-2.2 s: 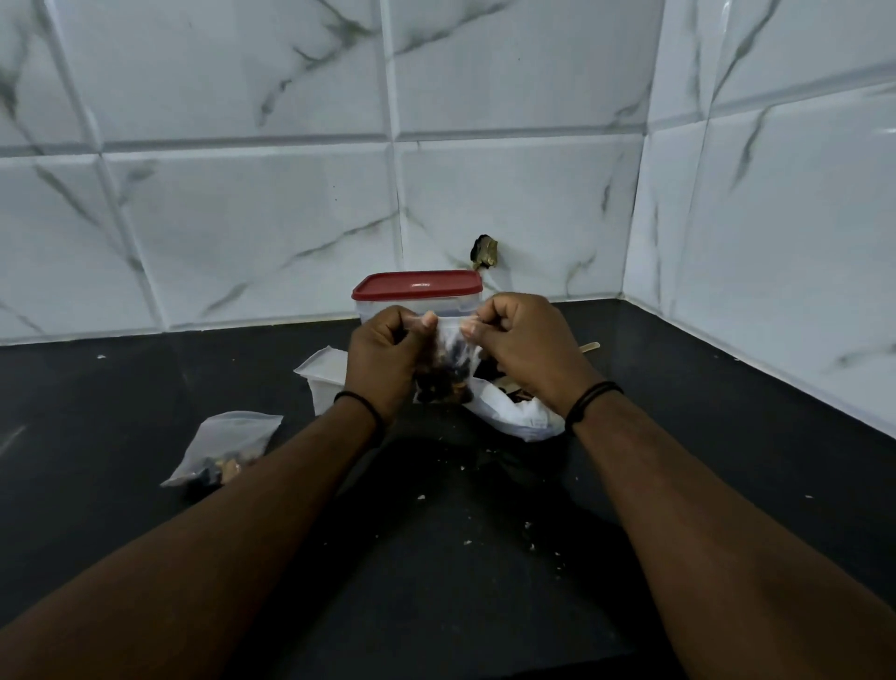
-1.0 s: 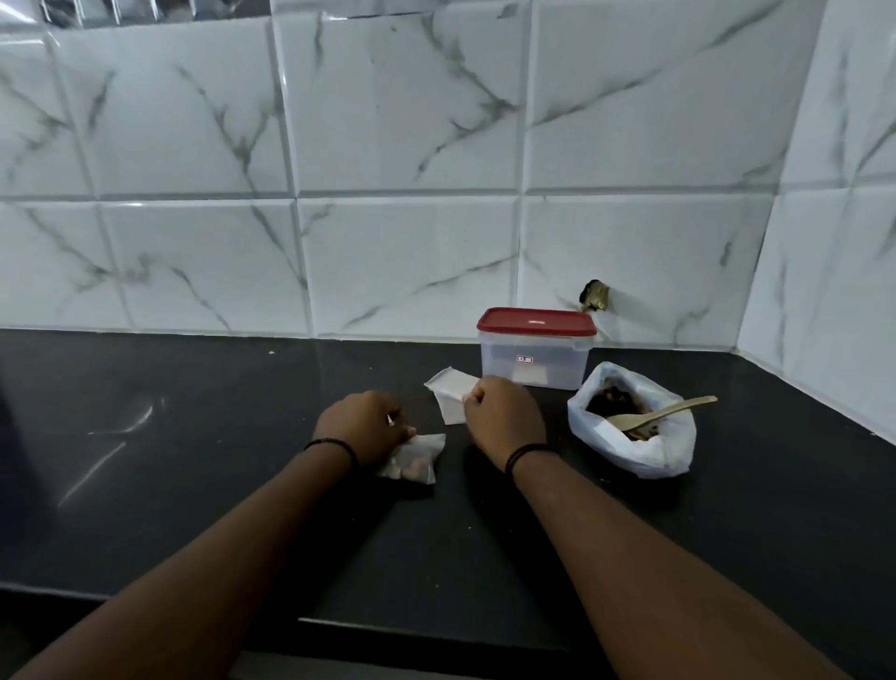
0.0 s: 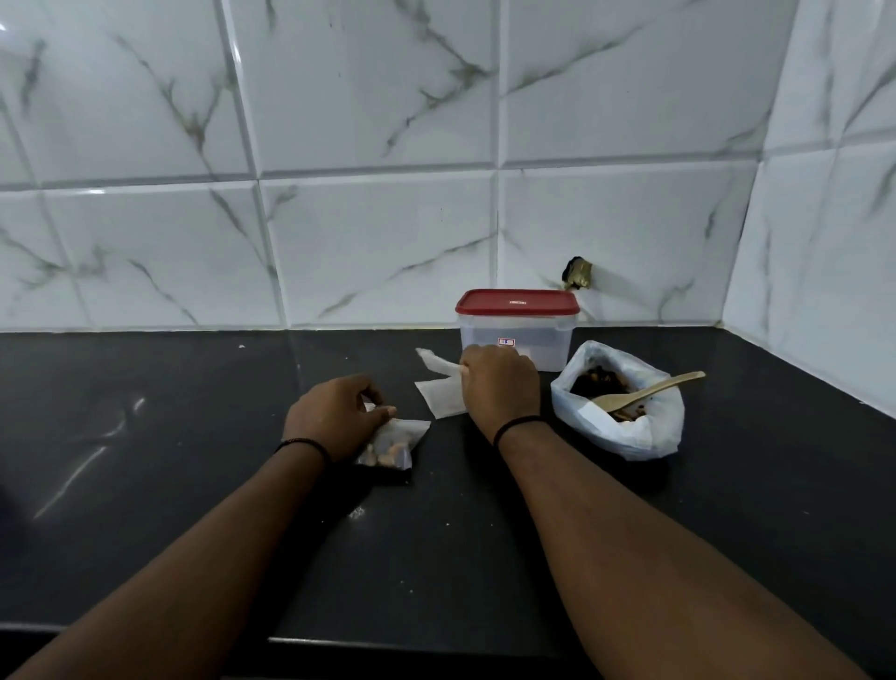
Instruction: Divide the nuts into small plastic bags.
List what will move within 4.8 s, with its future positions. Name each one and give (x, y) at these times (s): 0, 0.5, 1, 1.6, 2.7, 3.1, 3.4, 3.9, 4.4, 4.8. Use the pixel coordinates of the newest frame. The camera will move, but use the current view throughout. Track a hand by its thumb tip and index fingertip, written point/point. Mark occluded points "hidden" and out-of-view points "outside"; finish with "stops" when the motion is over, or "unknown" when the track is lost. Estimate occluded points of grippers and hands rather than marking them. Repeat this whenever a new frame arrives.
small clear zip bag: (444, 365) (451, 364) (473, 340) (476, 359) (485, 356) (474, 360) (471, 357) (474, 362) (534, 387) (561, 389)
left hand: (391, 404)/(379, 404) (429, 323)/(420, 368) (440, 322)/(458, 368) (479, 362)/(480, 371) (504, 398)/(482, 310) (496, 377)/(475, 330) (500, 373)/(472, 341) (513, 383)/(484, 349) (574, 406)/(549, 374) (598, 407)/(577, 385)
right hand: (474, 359)/(469, 363) (469, 379)/(476, 381) (488, 359)/(500, 362) (477, 351)/(478, 360) (500, 342)/(508, 346) (470, 335)/(485, 352) (475, 337)/(473, 342) (499, 304)/(477, 352) (651, 347)/(688, 357) (646, 361)/(677, 375)

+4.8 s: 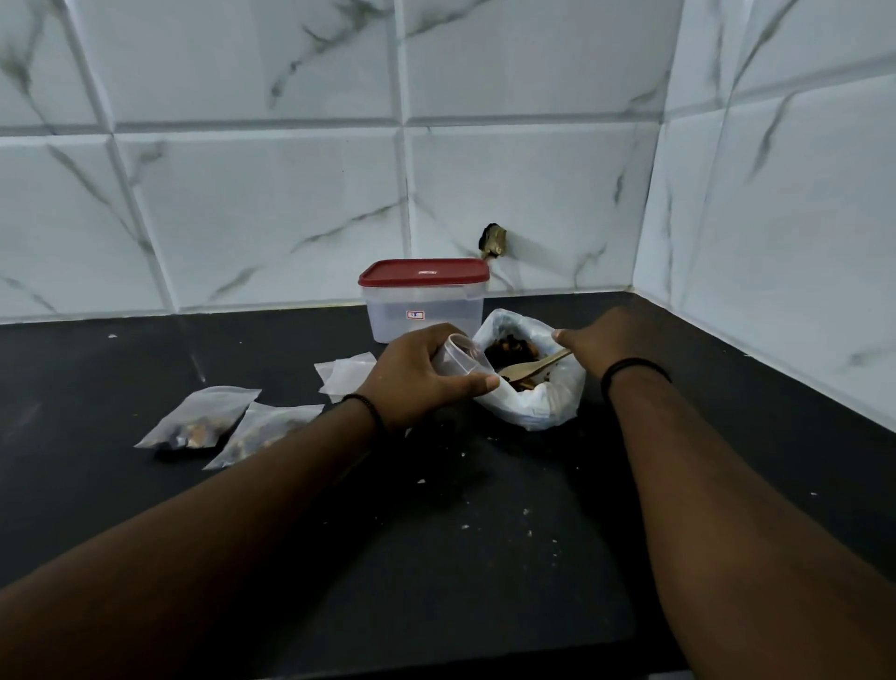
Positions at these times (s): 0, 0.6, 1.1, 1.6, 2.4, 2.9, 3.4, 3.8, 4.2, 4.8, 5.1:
small clear zip bag: (459, 360) (443, 364) (441, 366) (435, 357) (420, 351) (436, 360) (428, 354) stops
wooden spoon: (547, 360) (515, 323) (522, 333) (526, 333) (435, 309) (536, 337) (524, 339) (459, 311) (435, 301) (501, 346) (517, 335)
left hand: (496, 377)/(478, 355) (475, 376)/(459, 358) (475, 378)/(459, 361) (470, 368)/(451, 347) (457, 356)/(435, 337) (469, 372)/(451, 347) (463, 364)/(444, 344) stops
right hand: (552, 326)/(583, 339) (520, 305)/(525, 312) (533, 303)/(544, 319) (566, 304)/(558, 316) (460, 278)/(462, 292) (565, 297)/(568, 316) (567, 312)/(558, 326) (503, 267)/(500, 289) (465, 269)/(472, 278) (522, 320)/(522, 339) (555, 310)/(549, 324)

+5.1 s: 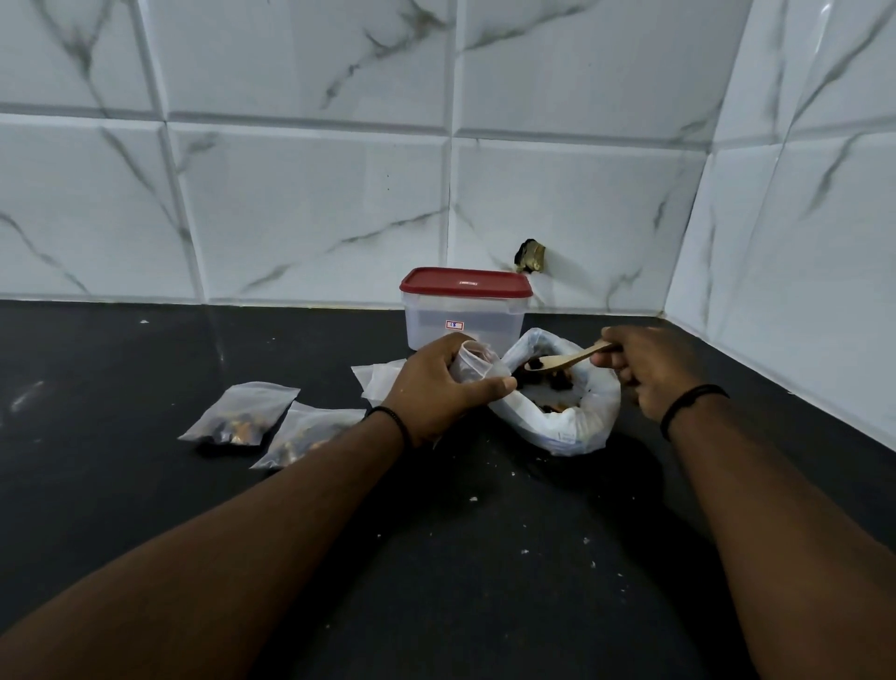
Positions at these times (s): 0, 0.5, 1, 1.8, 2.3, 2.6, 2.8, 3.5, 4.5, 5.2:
wooden spoon: (575, 356) (529, 323) (550, 310) (576, 357) (525, 326) (522, 315) (576, 332) (578, 355) (565, 367) (548, 367)
right hand: (604, 333)/(598, 346) (540, 281)/(540, 304) (590, 251)/(568, 286) (619, 330)/(598, 348) (551, 264)/(537, 300) (552, 257)/(535, 287) (619, 271)/(594, 310) (619, 329)/(598, 345) (596, 317)/(578, 354) (564, 348)/(560, 370)

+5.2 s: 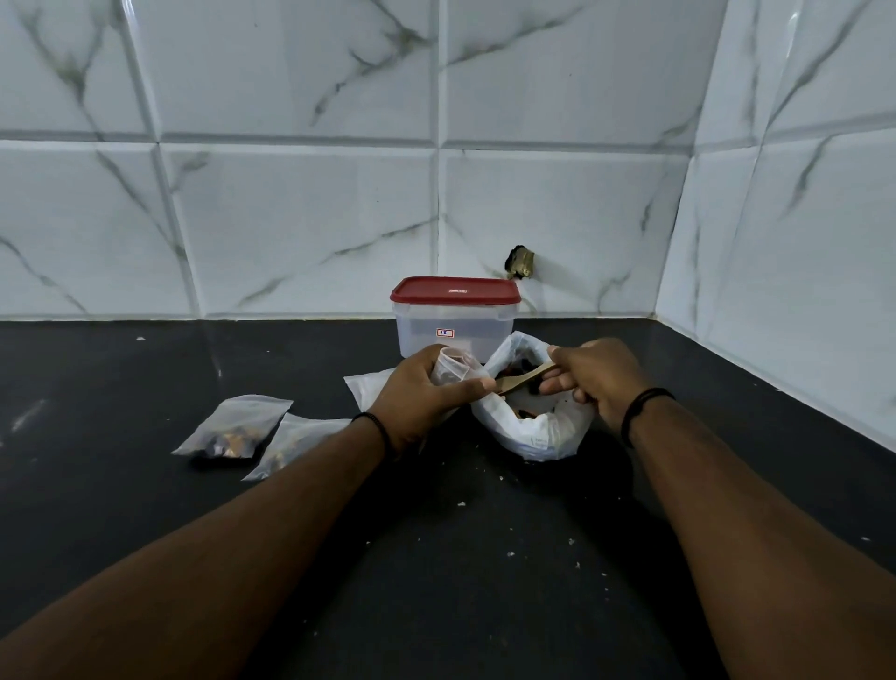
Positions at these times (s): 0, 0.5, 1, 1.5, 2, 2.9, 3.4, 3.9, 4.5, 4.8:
wooden spoon: (536, 372) (546, 330) (489, 326) (539, 369) (551, 367) (520, 320) (531, 375) (539, 373) (510, 328) (483, 327)
right hand: (551, 353)/(548, 374) (580, 309)/(573, 329) (502, 307)/(507, 314) (555, 341)/(556, 378) (578, 343)/(573, 360) (537, 281)/(542, 306) (548, 349)/(550, 369) (561, 346)/(566, 360) (535, 284)/(531, 316) (487, 300)/(495, 310)

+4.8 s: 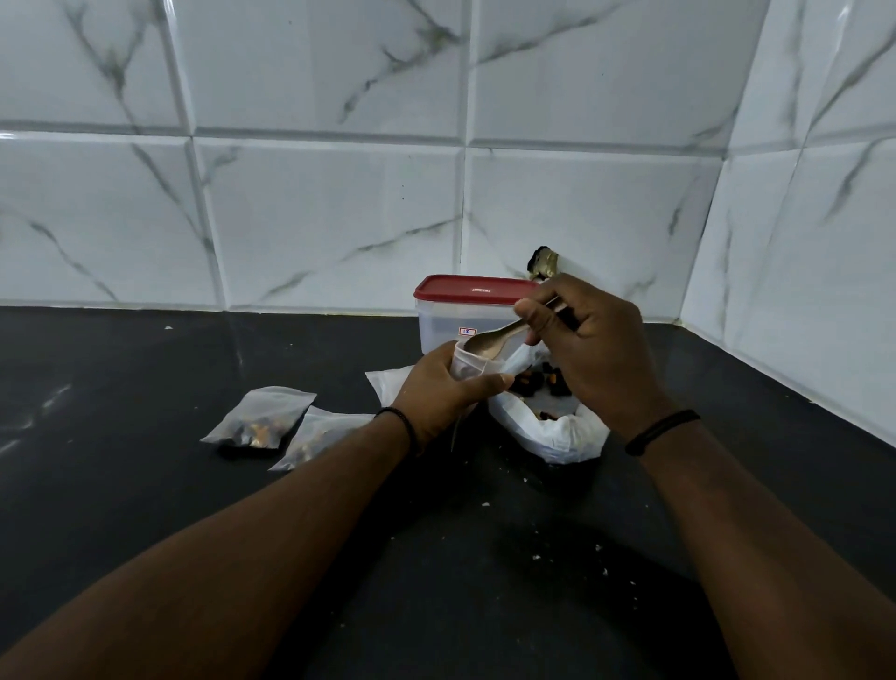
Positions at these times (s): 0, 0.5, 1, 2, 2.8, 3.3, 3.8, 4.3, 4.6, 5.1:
small clear zip bag: (473, 369) (469, 365) (469, 365) (471, 368) (457, 368) (470, 375) (491, 371) (487, 382) (490, 381) (482, 373)
wooden spoon: (512, 327) (580, 367) (556, 377) (508, 321) (568, 391) stops
left hand: (513, 374)/(491, 351) (506, 368)/(485, 351) (504, 366)/(484, 348) (505, 369)/(487, 351) (478, 296)/(454, 328) (435, 295)/(451, 322) (464, 335)/(464, 346) (464, 336)/(469, 346) (475, 336)/(480, 346) (470, 343)/(470, 353)
right hand: (518, 300)/(525, 310) (607, 327)/(597, 350) (582, 345)/(574, 371) (528, 288)/(531, 302) (504, 352)/(522, 367) (501, 375)/(496, 370) (517, 336)/(526, 351) (515, 349)/(522, 360) (496, 347)/(510, 359) (501, 346)/(511, 350)

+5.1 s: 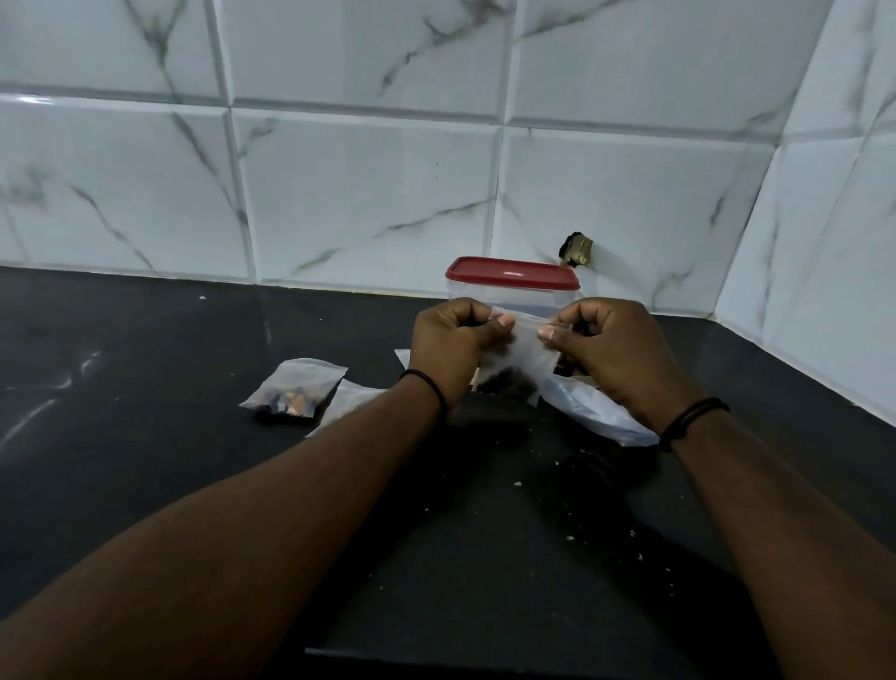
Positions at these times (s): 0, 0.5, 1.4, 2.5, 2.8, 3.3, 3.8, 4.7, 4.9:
small clear zip bag: (517, 355) (518, 348) (458, 404) (423, 429) stops
empty small clear zip bag: (405, 358) (405, 358) (405, 358) (405, 358) (435, 363) (447, 362) (454, 281) (448, 266) (454, 263)
left hand: (506, 324)/(506, 334) (501, 311)/(497, 325) (379, 253)/(399, 286) (405, 310)/(396, 331) (414, 315)/(398, 331) (422, 326)/(407, 332) (431, 265)/(411, 279) (480, 298)/(485, 297) (470, 289)/(472, 297)
right hand: (538, 329)/(548, 333) (548, 312)/(548, 319) (476, 374)/(479, 385) (443, 372)/(476, 356) (473, 363)/(485, 359) (477, 368)/(487, 362) (494, 285)/(492, 289) (491, 259)/(484, 291) (484, 270)/(476, 281)

